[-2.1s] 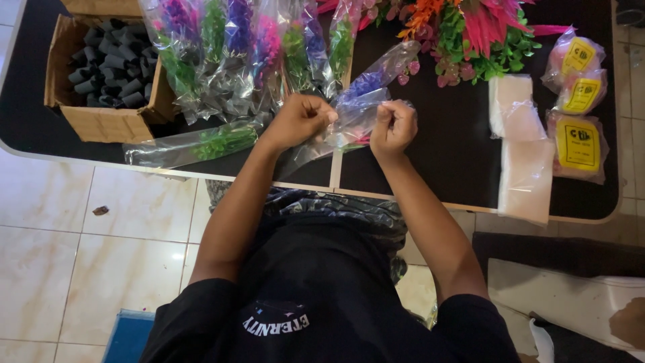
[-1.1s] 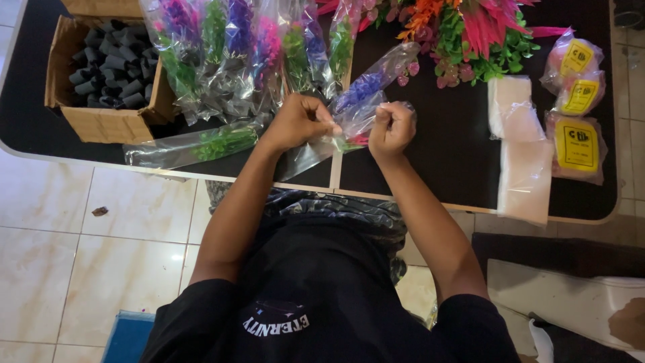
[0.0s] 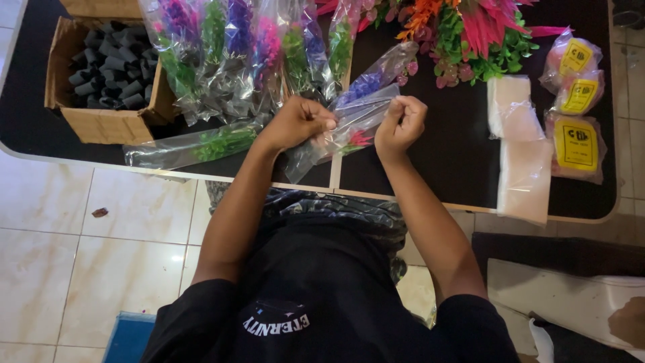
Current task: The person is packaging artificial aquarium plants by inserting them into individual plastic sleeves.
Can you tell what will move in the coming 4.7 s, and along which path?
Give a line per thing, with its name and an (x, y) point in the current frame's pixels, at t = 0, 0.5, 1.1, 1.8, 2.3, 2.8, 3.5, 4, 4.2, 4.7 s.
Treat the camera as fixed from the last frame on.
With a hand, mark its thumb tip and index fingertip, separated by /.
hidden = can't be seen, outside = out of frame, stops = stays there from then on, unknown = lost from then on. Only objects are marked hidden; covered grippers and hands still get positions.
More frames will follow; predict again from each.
clear plastic sleeve: (341, 131) (342, 135) (340, 135) (344, 134) (348, 90) (353, 91) (330, 93) (320, 89) (321, 90) (339, 85)
left hand: (334, 124)/(337, 118) (334, 145)/(339, 128) (330, 146)/(326, 135) (332, 139)/(334, 126) (331, 94)/(332, 90) (346, 112)/(340, 102) (313, 82)/(352, 100) (336, 95)/(337, 96) (335, 103)/(335, 107) (332, 95)/(333, 103)
right hand: (401, 100)/(401, 99) (401, 99)/(402, 98) (406, 98)/(407, 97) (407, 98)/(409, 97) (357, 113)/(355, 111) (347, 112)/(348, 121) (337, 115)/(349, 90) (329, 120)/(334, 94) (334, 113)/(338, 99) (356, 102)/(355, 103)

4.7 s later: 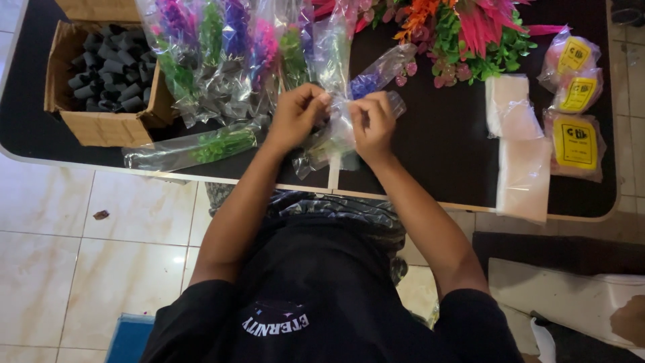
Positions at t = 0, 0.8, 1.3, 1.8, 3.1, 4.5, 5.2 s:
clear plastic sleeve: (336, 86) (340, 81) (349, 86) (348, 76) (379, 74) (332, 141) (355, 152)
left hand: (328, 96)/(329, 104) (326, 96)/(321, 80) (337, 109)/(326, 78) (330, 101)/(318, 69) (331, 102)/(321, 80) (324, 93)/(325, 81) (331, 103)/(333, 98)
right hand: (353, 102)/(352, 103) (349, 100)/(349, 108) (340, 107)/(341, 117) (343, 106)/(350, 114) (340, 109)/(340, 114) (350, 107)/(348, 115) (338, 120)/(348, 112)

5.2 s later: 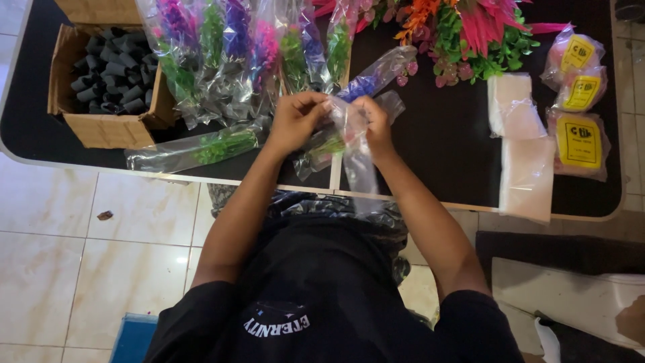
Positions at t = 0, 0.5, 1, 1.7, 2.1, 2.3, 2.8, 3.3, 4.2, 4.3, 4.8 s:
clear plastic sleeve: (357, 151) (320, 136) (298, 117) (315, 84) (339, 83) (340, 82) (324, 95) (320, 100) (309, 93) (307, 93) (283, 115)
left hand: (332, 103)/(334, 97) (307, 84)/(301, 81) (260, 72)/(254, 76) (252, 63)/(241, 54) (280, 74)/(276, 64) (280, 74)/(280, 68) (259, 96)/(266, 82) (264, 106)/(264, 89) (244, 88)/(234, 58) (241, 88)/(232, 52) (354, 141)/(362, 82)
right hand: (339, 119)/(350, 111) (330, 152)/(359, 105) (312, 181)/(332, 140) (378, 97)/(400, 112) (409, 87)/(419, 96) (400, 85)/(410, 94) (387, 96)/(386, 81) (383, 103)/(385, 82) (384, 117)/(392, 89) (382, 113)/(387, 86) (364, 132)/(360, 100)

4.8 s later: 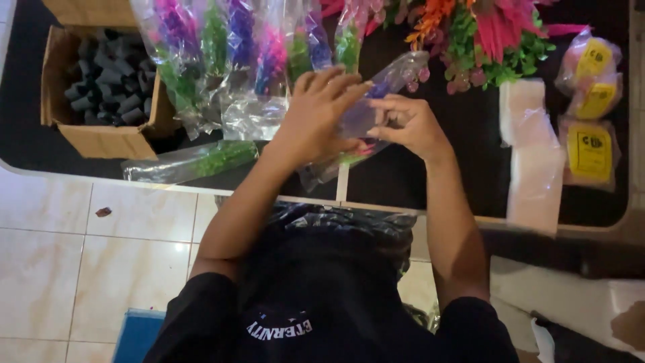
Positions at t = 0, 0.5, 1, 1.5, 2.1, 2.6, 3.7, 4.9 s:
clear plastic sleeve: (287, 117) (288, 135) (299, 156) (294, 159) (285, 146) (282, 134) (279, 129) (283, 128)
green artificial plant sprig: hidden outside outside outside (455, 16) (430, 51) (426, 35) (410, 57)
left hand: (361, 144)/(370, 85) (359, 148)/(364, 102) (374, 168)/(375, 130) (375, 168)/(374, 132) (362, 139)/(366, 98) (361, 125)/(367, 83) (358, 119)/(356, 69) (360, 122)/(366, 69)
right hand: (370, 135)/(367, 101) (381, 113)/(382, 103) (383, 8)/outside outside (448, 54)/(434, 49) (413, 72)/(417, 63) (391, 67)/(400, 51) (387, 80)/(390, 47)

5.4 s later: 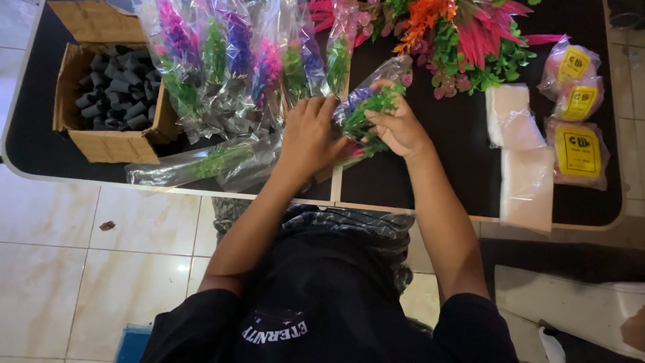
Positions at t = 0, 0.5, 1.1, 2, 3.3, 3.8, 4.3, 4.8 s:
green artificial plant sprig: (371, 109) (370, 112) (359, 110) (359, 115) (354, 122) (353, 127) (355, 129) (350, 135)
left hand: (346, 143)/(336, 98) (350, 149)/(339, 129) (346, 142)/(333, 123) (349, 155)/(333, 111) (350, 147)/(336, 122) (351, 153)/(335, 123) (354, 151)/(332, 120) (345, 157)/(336, 129)
right hand: (365, 112)/(372, 85) (355, 116)/(370, 101) (372, 150)/(371, 91) (360, 123)/(373, 108) (349, 132)/(355, 120) (355, 132)/(360, 117) (356, 131)/(358, 115) (344, 135)/(349, 125)

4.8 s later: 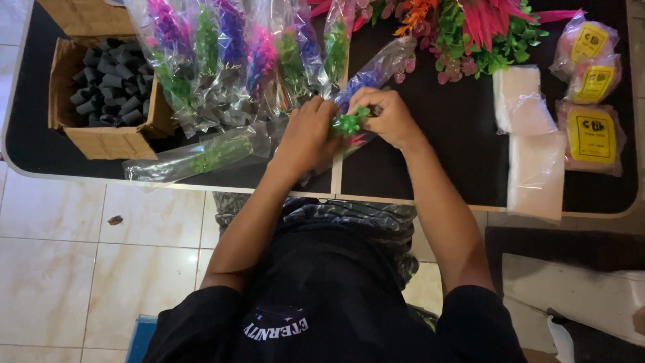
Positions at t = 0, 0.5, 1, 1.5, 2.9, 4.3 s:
green artificial plant sprig: (349, 123) (345, 119) (343, 125) (342, 124) (337, 111) (338, 119)
left hand: (345, 146)/(334, 118) (342, 144)/(333, 114) (342, 145)/(335, 118) (346, 145)/(337, 115) (339, 146)/(325, 100) (341, 139)/(335, 112)
right hand: (343, 123)/(348, 113) (350, 124)/(348, 96) (351, 122)/(347, 109) (342, 123)/(341, 100) (341, 115)/(353, 102) (346, 117)/(345, 94)

